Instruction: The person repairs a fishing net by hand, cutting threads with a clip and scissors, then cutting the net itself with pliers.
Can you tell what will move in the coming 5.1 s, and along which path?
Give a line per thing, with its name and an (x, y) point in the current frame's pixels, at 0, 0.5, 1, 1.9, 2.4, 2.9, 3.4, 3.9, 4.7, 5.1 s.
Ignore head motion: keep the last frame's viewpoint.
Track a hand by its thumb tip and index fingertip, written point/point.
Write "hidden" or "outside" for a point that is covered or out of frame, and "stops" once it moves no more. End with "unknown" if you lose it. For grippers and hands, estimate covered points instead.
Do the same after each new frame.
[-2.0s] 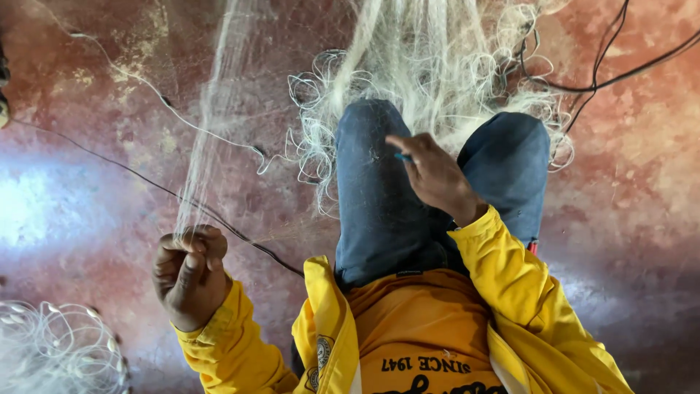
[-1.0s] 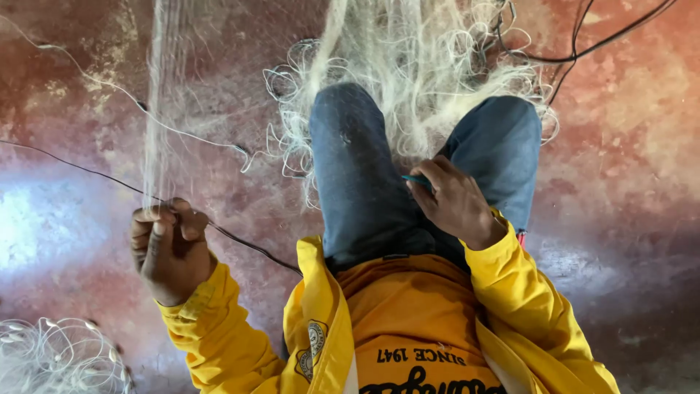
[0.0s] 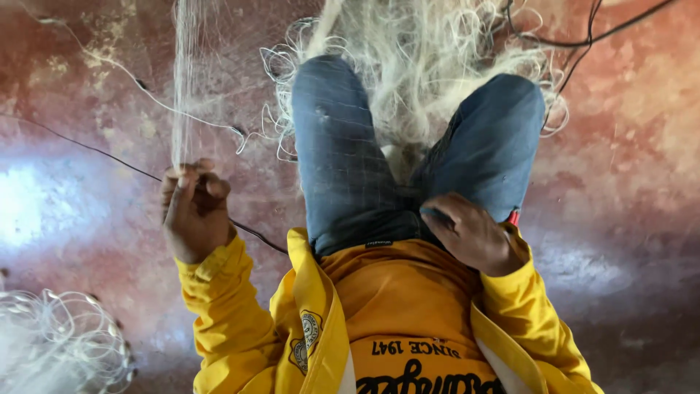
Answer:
white fishing net: (399, 63) (421, 47) (425, 31) outside outside (408, 10) (433, 16) (453, 16) outside outside
small blue thread clip: (431, 213) (431, 252) (471, 165) (417, 153) (363, 233) hidden hidden hidden (368, 158) (353, 74)
left hand: (185, 180)/(191, 179) (218, 156)/(232, 164) (221, 190)/(236, 200) (191, 202)/(213, 205) (212, 168)/(221, 174) (243, 169)/(258, 159) (315, 202)/(316, 198) (246, 230)/(258, 235) (147, 199)/(167, 200) (180, 225)/(190, 217)
right hand: (424, 214)/(420, 206) (428, 257)/(424, 253) (467, 168)/(450, 140) (411, 157)/(400, 166) (362, 235)/(343, 220) (331, 265)/(307, 243) (339, 288)/(305, 259) (351, 258)/(316, 250) (364, 160)/(348, 155) (348, 71)/(330, 46)

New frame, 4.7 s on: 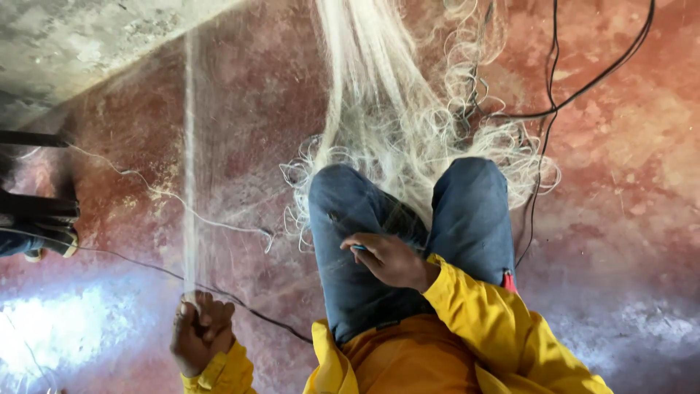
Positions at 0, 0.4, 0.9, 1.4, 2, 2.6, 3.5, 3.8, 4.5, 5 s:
white fishing net: (383, 115) (373, 108) (384, 99) (381, 105) (382, 127) (387, 133) (381, 144) (388, 139) (387, 140) (385, 146)
small blue thread clip: (359, 248) (336, 187) hidden hidden hidden (397, 315) (391, 244) hidden hidden hidden
left hand: (188, 307)/(202, 306) (212, 325)/(220, 317) (204, 274)/(207, 280) (336, 329)/(335, 316) (284, 303)/(294, 282) (328, 329)/(343, 329) (169, 338)/(183, 342) (177, 297)/(189, 295) (310, 285)/(299, 277) (272, 285)/(263, 283)
right hand: (355, 250)/(343, 248) (332, 186)/(317, 172) (349, 228)/(342, 225) (354, 325)/(335, 312) (340, 371)/(311, 355) (386, 319)/(352, 314) (380, 246)/(384, 242) (391, 311)/(391, 309) (356, 376)/(341, 365) (351, 380)/(340, 360)

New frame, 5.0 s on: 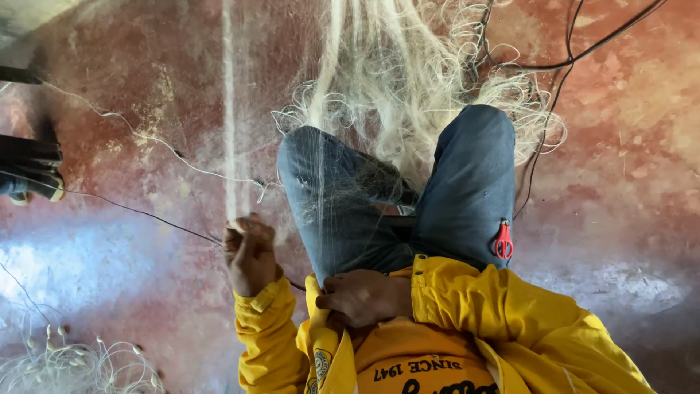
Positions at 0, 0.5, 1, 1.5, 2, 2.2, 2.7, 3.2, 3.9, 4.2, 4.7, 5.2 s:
white fishing net: (377, 88) (380, 86) (363, 94) (340, 109) (344, 115) (343, 115) (341, 113) (343, 115) (351, 109) (344, 113) (345, 116) (341, 124)
small blue thread clip: hidden hidden hidden (368, 203) (386, 200) (368, 211) (377, 206) (425, 238) (423, 292) (403, 289) (402, 296) (397, 299)
left hand: (255, 232)/(244, 230) (263, 203)/(263, 203) (299, 228)/(309, 227) (292, 274)/(302, 271) (311, 276)/(322, 276) (310, 282)/(322, 281) (330, 280)/(337, 280) (278, 242)/(291, 243) (231, 208)/(235, 211) (323, 207)/(325, 199) (343, 218)/(347, 220) (309, 234)/(314, 233)
right hand: (333, 324)/(323, 306) (341, 313)/(326, 284) (356, 271)/(337, 249) (351, 205)/(342, 199) (363, 206)/(362, 165) (349, 217)/(342, 210) (355, 210)/(348, 167) (405, 244)/(407, 249) (404, 292)/(408, 299) (386, 286)/(397, 292) (386, 296)/(394, 299) (384, 294)/(385, 305)

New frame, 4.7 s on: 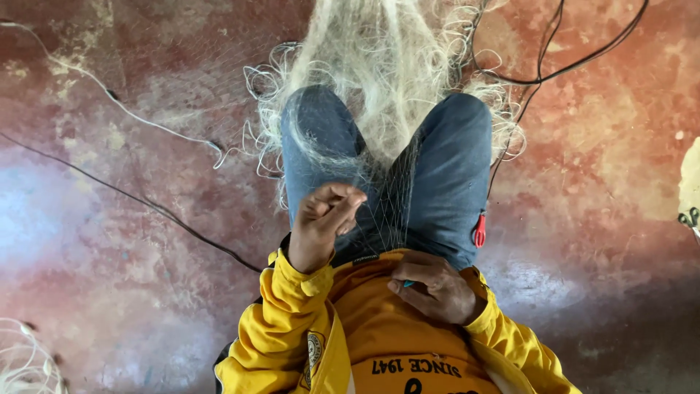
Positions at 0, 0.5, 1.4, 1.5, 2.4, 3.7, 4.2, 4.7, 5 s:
white fishing net: (377, 85) (371, 93) (364, 98) (363, 98) (364, 101) (359, 97) (356, 105) (364, 104) (366, 104)
small blue thread clip: (407, 285) (402, 287) (401, 285) (400, 284) (401, 283) (406, 272) (421, 265) (426, 285) (433, 280)
left hand: (357, 197)/(362, 200) (312, 210)/(320, 210) (317, 217)/(324, 220) (320, 216)/(326, 222) (303, 219)/(307, 219) (317, 230)/(305, 230) (330, 234)/(318, 231) (341, 237)/(332, 233) (346, 235)/(333, 231)
right hand: (391, 284)/(397, 287) (389, 281)/(388, 292) (388, 281)/(383, 282) (387, 279)/(380, 284) (386, 281)/(380, 283) (393, 274)/(388, 271) (408, 267)/(403, 261) (411, 289)/(404, 284) (418, 282)/(410, 278)

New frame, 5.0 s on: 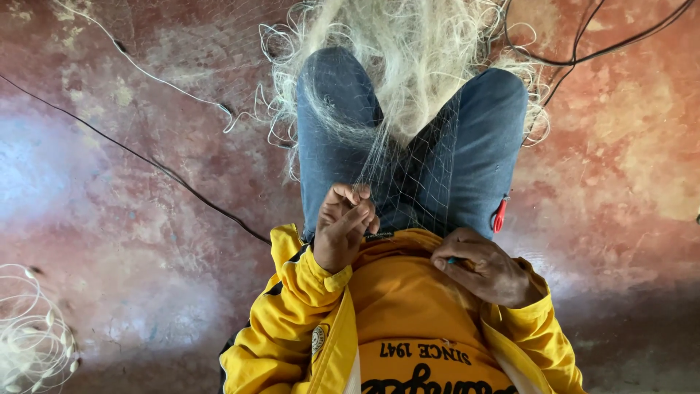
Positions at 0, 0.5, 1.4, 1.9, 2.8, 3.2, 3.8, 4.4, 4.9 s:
small blue thread clip: (452, 260) (453, 256) (446, 256) (509, 223) (494, 252) (488, 262) (420, 231) stops
red-handled scissors: (499, 214) (499, 214) (499, 214) hidden hidden (479, 247) (405, 229) (407, 222) (408, 221)
left hand: (366, 207)/(352, 202) (373, 212)/(360, 204) (359, 203)/(344, 199) (341, 207)/(325, 206) (330, 196)/(322, 191) (363, 204)/(346, 205) (387, 226)/(373, 224) (388, 223)/(376, 222) (389, 221)/(378, 222)
right hand: (436, 261)/(427, 256) (437, 257)/(430, 254) (431, 258)/(422, 251) (487, 231)/(488, 204) (486, 234)/(496, 217) (471, 259)/(471, 237) (410, 231)/(402, 212) (413, 223)/(407, 204) (413, 222)/(407, 202)

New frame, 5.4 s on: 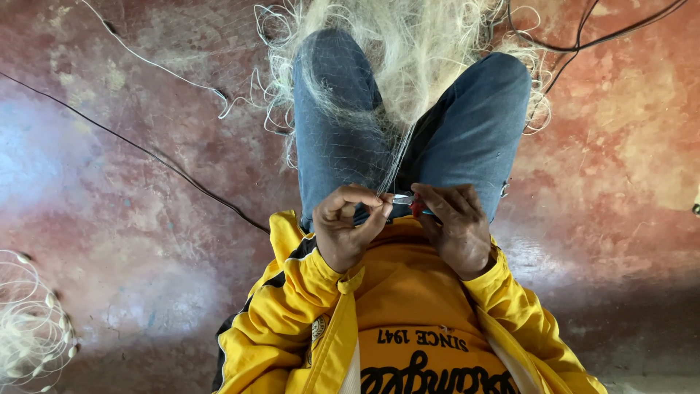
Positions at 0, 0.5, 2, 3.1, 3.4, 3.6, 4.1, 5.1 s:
small blue thread clip: (427, 212) (423, 213) (416, 219) (427, 223) (440, 217) (430, 218) (428, 214) (433, 205)
red-handled scissors: (412, 204) (409, 205) (402, 216) (413, 220) (424, 216) (417, 212) (414, 207) (421, 198)
left hand: (391, 206)/(381, 205) (388, 202)/(376, 201) (378, 212)/(354, 206) (381, 208)/(359, 204) (378, 204)/(356, 201) (376, 203)/(356, 201) (381, 202)/(362, 199) (389, 205)/(378, 198)
right hand: (417, 204)/(413, 184) (414, 210)/(409, 191) (415, 226)/(397, 199) (413, 230)/(404, 202) (418, 231)/(418, 200) (418, 221)/(412, 197) (419, 214)/(411, 192) (424, 202)/(422, 179)

